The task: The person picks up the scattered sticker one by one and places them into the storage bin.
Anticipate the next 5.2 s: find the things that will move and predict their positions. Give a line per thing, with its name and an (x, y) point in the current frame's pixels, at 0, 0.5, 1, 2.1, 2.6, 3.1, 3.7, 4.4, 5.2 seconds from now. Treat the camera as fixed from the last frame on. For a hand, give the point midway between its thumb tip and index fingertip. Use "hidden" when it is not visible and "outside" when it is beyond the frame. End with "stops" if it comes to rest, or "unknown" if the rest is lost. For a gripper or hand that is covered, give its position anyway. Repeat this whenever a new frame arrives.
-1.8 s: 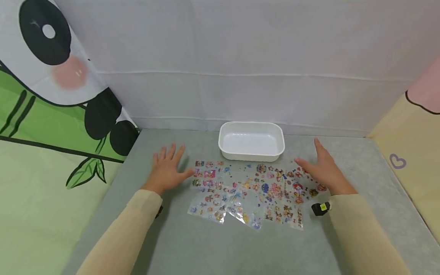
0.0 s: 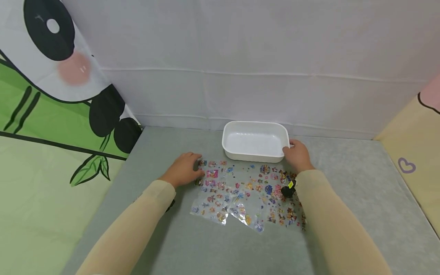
clear sticker sheet with pink square cartoon stickers: (209, 174) (209, 174) (209, 174) (211, 173) (212, 174) (214, 177) (218, 175) (222, 165) (231, 145)
left hand: (197, 163) (197, 164) (198, 164) (197, 164) (197, 167) (199, 166) (200, 165) (203, 159) (211, 142)

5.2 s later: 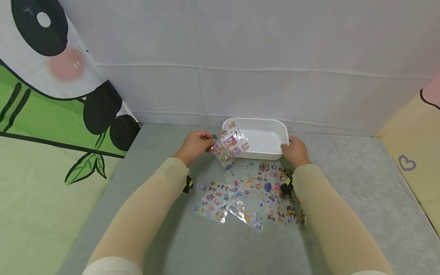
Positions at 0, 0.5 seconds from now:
clear sticker sheet with pink square cartoon stickers: (230, 143) (235, 132)
left hand: (209, 140) (215, 130)

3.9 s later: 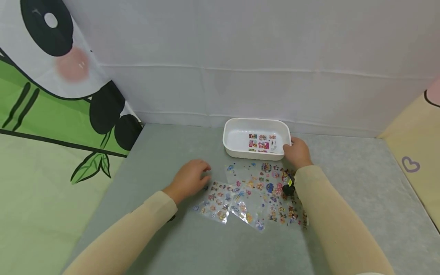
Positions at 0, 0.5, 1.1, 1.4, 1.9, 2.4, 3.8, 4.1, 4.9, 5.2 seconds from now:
clear sticker sheet with small cartoon figures: (215, 202) (215, 202) (215, 202) (215, 202) (218, 202) (220, 201) (221, 202) (220, 200) (224, 175) (230, 167)
left hand: (204, 174) (202, 180) (204, 183) (204, 183) (205, 183) (206, 184) (205, 185) (205, 184) (208, 161) (215, 153)

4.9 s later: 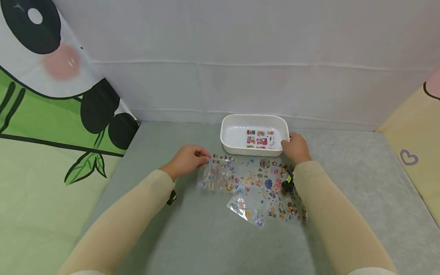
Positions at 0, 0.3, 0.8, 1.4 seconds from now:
clear sticker sheet with small cartoon figures: (217, 173) (223, 165) (235, 145) hidden
left hand: (204, 159) (211, 151) (221, 134) unknown

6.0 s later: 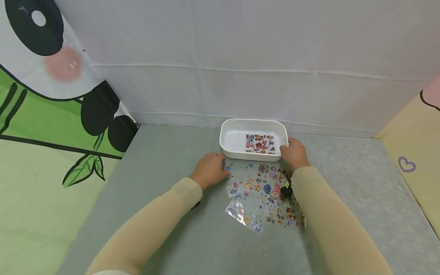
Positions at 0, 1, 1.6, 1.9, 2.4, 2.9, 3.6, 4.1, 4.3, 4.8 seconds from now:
clear sticker sheet with sparse pastel stickers: (241, 179) (241, 178) (240, 177) (240, 178) (236, 180) (235, 182) (238, 173) (238, 159) (237, 152) (234, 137)
left hand: (221, 168) (221, 170) (221, 171) (220, 171) (219, 169) (221, 169) (222, 162) (221, 148) (220, 141) (218, 128)

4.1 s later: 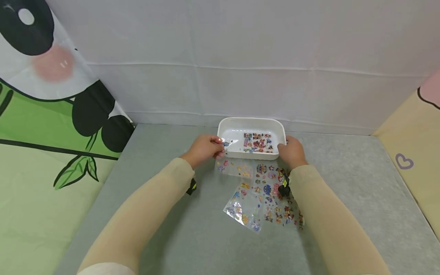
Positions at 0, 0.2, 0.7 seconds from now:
clear sticker sheet with sparse pastel stickers: (235, 158) (234, 151) (231, 136)
left hand: (218, 147) (217, 140) (214, 127)

